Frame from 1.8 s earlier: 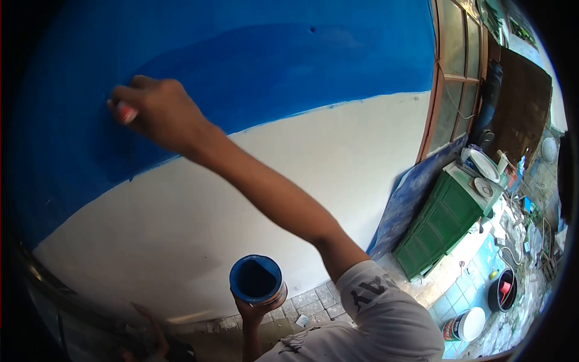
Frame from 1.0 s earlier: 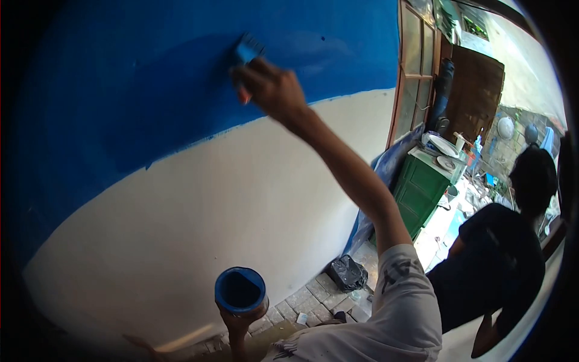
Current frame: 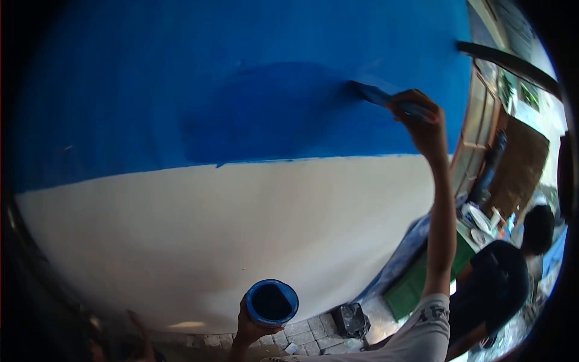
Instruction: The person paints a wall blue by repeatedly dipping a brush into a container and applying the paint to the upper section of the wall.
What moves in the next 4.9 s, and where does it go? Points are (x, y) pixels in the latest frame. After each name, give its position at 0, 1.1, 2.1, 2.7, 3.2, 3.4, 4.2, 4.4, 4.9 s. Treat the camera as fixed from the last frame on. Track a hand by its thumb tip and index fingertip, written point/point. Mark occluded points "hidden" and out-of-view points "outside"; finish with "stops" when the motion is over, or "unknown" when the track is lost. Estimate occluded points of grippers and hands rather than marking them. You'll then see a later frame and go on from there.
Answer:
blue paintbrush with red-tipped handle: (387, 100) (272, 51) (231, 127) (223, 48) (205, 94) (229, 49) (190, 151) (202, 44) (233, 46)
open can of blue paint: (271, 303) (255, 309) (238, 323) (243, 326) (235, 326) stops
left hand: (283, 328)/(254, 293) (272, 331)/(236, 303) (260, 344)/(221, 316) (262, 348)/(226, 320) (255, 347)/(217, 320) stops
right hand: (390, 106)/(390, 102) (275, 84)/(264, 75) (246, 128)/(238, 124) (231, 96)/(229, 89) (202, 97)/(200, 91) (209, 54)/(207, 49) (204, 168)/(207, 162) (204, 43)/(211, 44) (235, 48)/(236, 51)

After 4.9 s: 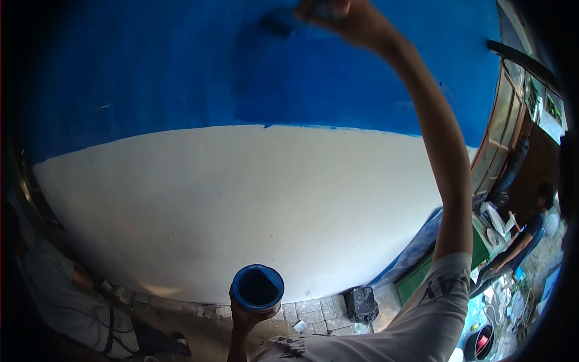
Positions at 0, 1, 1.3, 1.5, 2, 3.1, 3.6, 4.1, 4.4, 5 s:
blue paintbrush with red-tipped handle: (299, 15) (351, 11) (337, 73) (363, 42) (360, 89) (451, 82) (452, 97) (438, 61) (453, 58) (431, 48)
open can of blue paint: (257, 290) (265, 292) (269, 294) (276, 295) (289, 291) (313, 278) (329, 278) (345, 277) (334, 279) (298, 295)
left hand: (276, 312)/(242, 283) (282, 316)/(250, 286) (288, 318)/(257, 288) (290, 316)/(263, 287) (306, 314)/(280, 282) (327, 300)/(302, 267) unknown
right hand: (302, 17)/(300, 20) (346, 30)/(339, 25) (351, 78)/(342, 70) (367, 70)/(361, 65) (371, 103)/(365, 97) (447, 82)/(448, 79) (454, 92)/(450, 92) (441, 55)/(433, 48) (448, 56)/(449, 53) (425, 53)/(428, 46)

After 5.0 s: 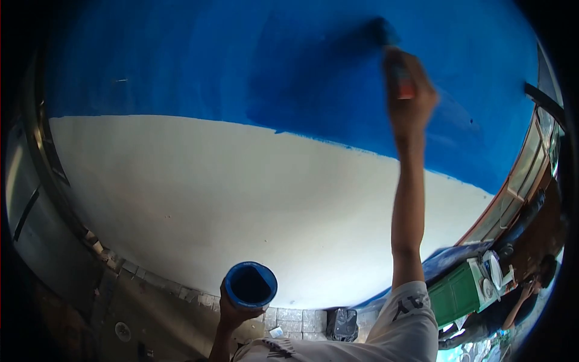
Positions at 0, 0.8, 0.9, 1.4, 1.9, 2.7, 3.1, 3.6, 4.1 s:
blue paintbrush with red-tipped handle: (393, 52) (410, 198) (399, 220) (334, 255) (336, 265) (333, 275) (330, 277) (344, 285) (383, 267)
open can of blue paint: (251, 286) (265, 286) (264, 284) (266, 291) (260, 298) (260, 295) (264, 288) (298, 286) (332, 279)
left hand: (265, 313)/(235, 277) (272, 313)/(246, 272) (271, 313)/(246, 270) (271, 319)/(247, 275) (264, 325)/(242, 283) (261, 319)/(250, 279) (263, 313)/(260, 277) (292, 306)/(290, 269) (334, 303)/(326, 267)
right hand: (385, 59)/(388, 51) (430, 212)/(428, 204) (422, 233)/(417, 225) (362, 257)/(353, 259) (362, 269)/(355, 271) (350, 280)/(345, 281) (348, 283)/(344, 284) (359, 287)/(355, 289) (397, 270)/(394, 272)

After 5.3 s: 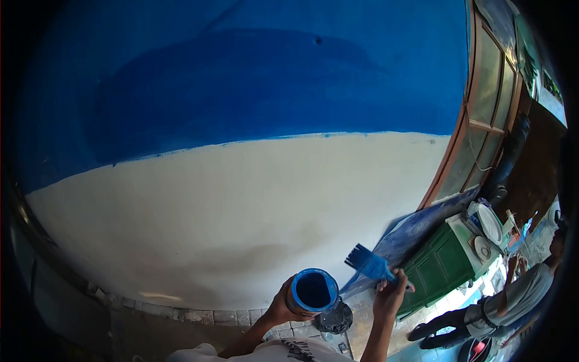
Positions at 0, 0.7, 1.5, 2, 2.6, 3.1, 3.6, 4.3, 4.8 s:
blue paintbrush with red-tipped handle: (378, 269) (286, 42) (212, 25) (235, 30) (270, 23) (266, 31) (218, 22) (190, 73) (426, 77)
open can of blue paint: (312, 292) (262, 293) (249, 287) (211, 280) (200, 274) (199, 277) (198, 281) (219, 285) (238, 284)
left hand: (313, 319)/(298, 275) (267, 320)/(248, 279) (249, 313)/(239, 270) (219, 306)/(201, 269) (210, 298)/(188, 264) (209, 301)/(189, 268) (206, 302)/(189, 270) (226, 306)/(209, 274) (246, 310)/(229, 274)
right hand: (405, 271)/(397, 271) (296, 28)/(294, 26) outside/(237, 13) outside/(246, 15) outside/(285, 7) (272, 4)/(278, 18) (208, 3)/(222, 16) (194, 74)/(193, 67) (434, 64)/(426, 76)

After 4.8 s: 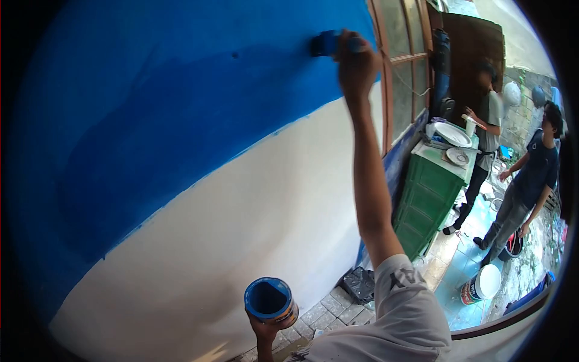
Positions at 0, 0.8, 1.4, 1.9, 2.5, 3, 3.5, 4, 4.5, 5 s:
blue paintbrush with red-tipped handle: (338, 44) (262, 105) (272, 73) (266, 77) (293, 68) (331, 58) (272, 58) (358, 56) (369, 61) (375, 71)
open can of blue paint: (271, 302) (296, 288) (300, 283) (292, 290) (280, 296) (265, 304) (260, 308) (280, 306) (302, 289) (320, 281)
left hand: (292, 320)/(257, 299) (315, 304)/(280, 283) (319, 302)/(283, 281) (311, 308)/(277, 287) (301, 313)/(265, 293) (288, 319)/(251, 303) (282, 322)/(244, 306) (301, 321)/(265, 304) (324, 304)/(287, 287) (342, 294)/(305, 277)
right hand: (341, 31)/(338, 43) (262, 104)/(263, 102) (273, 62)/(274, 67) (261, 68)/(263, 74) (298, 54)/(294, 60) (344, 42)/(336, 50) (281, 39)/(278, 47) (362, 45)/(356, 47) (372, 59)/(367, 54) (377, 70)/(373, 63)

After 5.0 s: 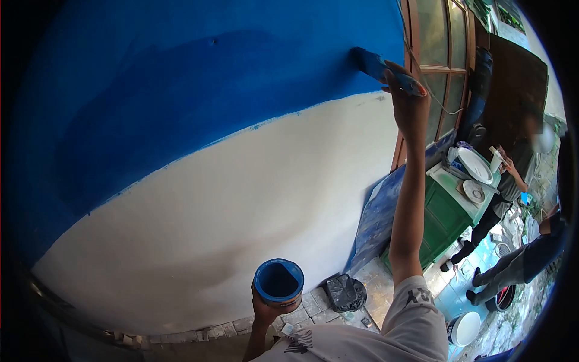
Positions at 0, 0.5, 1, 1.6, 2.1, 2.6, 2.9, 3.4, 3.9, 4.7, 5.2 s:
blue paintbrush with red-tipped handle: (385, 72) (343, 80) (315, 193) (259, 288) (252, 293) (257, 290) (249, 294) (247, 271) (271, 236) (258, 101) (349, 78)
open can of blue paint: (279, 285) (275, 284) (259, 278) (247, 284) (240, 287) (239, 286) (238, 282) (226, 271) (229, 268) (238, 272) (243, 270)
left hand: (296, 306)/(266, 277) (293, 305)/(262, 277) (269, 303)/(233, 268) (254, 305)/(224, 269) (247, 304)/(224, 275) (247, 304)/(216, 273) (249, 302)/(220, 271) (242, 295)/(200, 261) (247, 294)/(202, 260) (255, 298)/(213, 263) (259, 295)/(219, 261)
right hand: (387, 72)/(385, 64) (341, 85)/(345, 76) (328, 194)/(330, 184) (281, 306)/(258, 301) (262, 305)/(247, 301) (278, 303)/(256, 297) (267, 302)/(249, 295) (255, 273)/(252, 267) (289, 220)/(285, 222) (276, 91)/(273, 92) (367, 74)/(366, 72)

